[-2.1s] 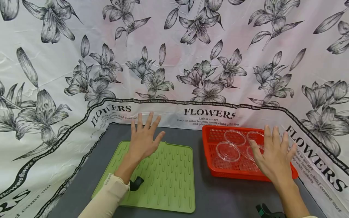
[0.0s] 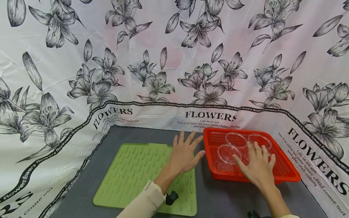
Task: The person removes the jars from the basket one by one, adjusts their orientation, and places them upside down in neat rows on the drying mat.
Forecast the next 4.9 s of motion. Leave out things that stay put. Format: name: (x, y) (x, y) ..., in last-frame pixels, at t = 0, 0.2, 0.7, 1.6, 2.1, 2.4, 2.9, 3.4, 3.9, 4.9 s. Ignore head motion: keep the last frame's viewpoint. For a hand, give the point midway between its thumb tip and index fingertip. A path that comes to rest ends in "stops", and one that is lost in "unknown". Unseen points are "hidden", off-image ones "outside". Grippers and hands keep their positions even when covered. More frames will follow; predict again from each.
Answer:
right hand: (242, 148) (241, 148) (238, 151) (234, 155) (232, 154) (232, 154) (233, 152) (236, 148) (237, 146) (235, 144)

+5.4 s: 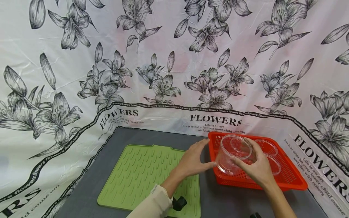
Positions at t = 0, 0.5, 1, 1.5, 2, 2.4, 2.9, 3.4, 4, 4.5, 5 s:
clear plastic jar: (233, 154) (227, 158) (221, 163) (216, 166) (215, 167) (214, 166) (212, 161) stops
left hand: (216, 150) (218, 152) (218, 156) (216, 158) (215, 159) (215, 159) (210, 154) (208, 152) (208, 152) (208, 152) (204, 147)
right hand: (238, 147) (232, 150) (225, 154) (220, 157) (220, 158) (220, 157) (222, 158) (222, 160) stops

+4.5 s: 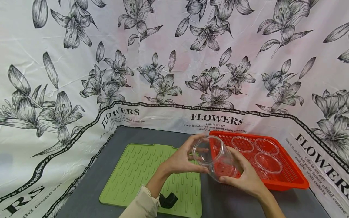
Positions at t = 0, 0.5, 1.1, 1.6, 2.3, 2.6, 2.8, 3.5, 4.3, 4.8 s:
clear plastic jar: (215, 159) (215, 159) (213, 163) (212, 167) (210, 169) (209, 166) (208, 164) (205, 154) stops
left hand: (209, 151) (205, 146) (216, 151) (215, 160) (210, 167) (210, 165) (210, 163) (205, 153) (204, 155) (204, 156)
right hand: (224, 159) (223, 160) (217, 164) (215, 166) (214, 167) (214, 165) (215, 162) (221, 155) stops

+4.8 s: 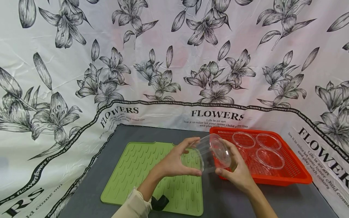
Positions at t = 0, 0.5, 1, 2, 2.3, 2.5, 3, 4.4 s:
clear plastic jar: (207, 154) (206, 155) (205, 158) (202, 158) (199, 158) (197, 157) (187, 158) (167, 149)
left hand: (203, 154) (202, 155) (200, 158) (169, 152) (158, 152) (151, 151) (139, 153) (130, 163)
right hand: (219, 152) (218, 152) (216, 153) (211, 153) (208, 153) (205, 153) (193, 153) (174, 143)

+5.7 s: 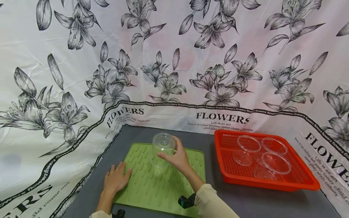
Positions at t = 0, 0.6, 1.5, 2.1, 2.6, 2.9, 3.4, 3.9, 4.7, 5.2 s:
clear plastic jar: (162, 151) (162, 151) (155, 151) (154, 150) (149, 149) (148, 149) (148, 148) (146, 149) (144, 149) (143, 150)
right hand: (168, 144) (167, 145) (161, 144) (159, 144) (155, 143) (154, 142) (153, 141) (151, 141) (149, 142) (148, 143)

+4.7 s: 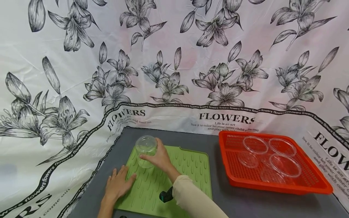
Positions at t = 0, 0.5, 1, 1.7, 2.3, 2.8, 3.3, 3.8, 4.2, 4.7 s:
right hand: (151, 145) (150, 146) (150, 146) (154, 147) (158, 151) (161, 150) (165, 149) (172, 146) (178, 144) (185, 142)

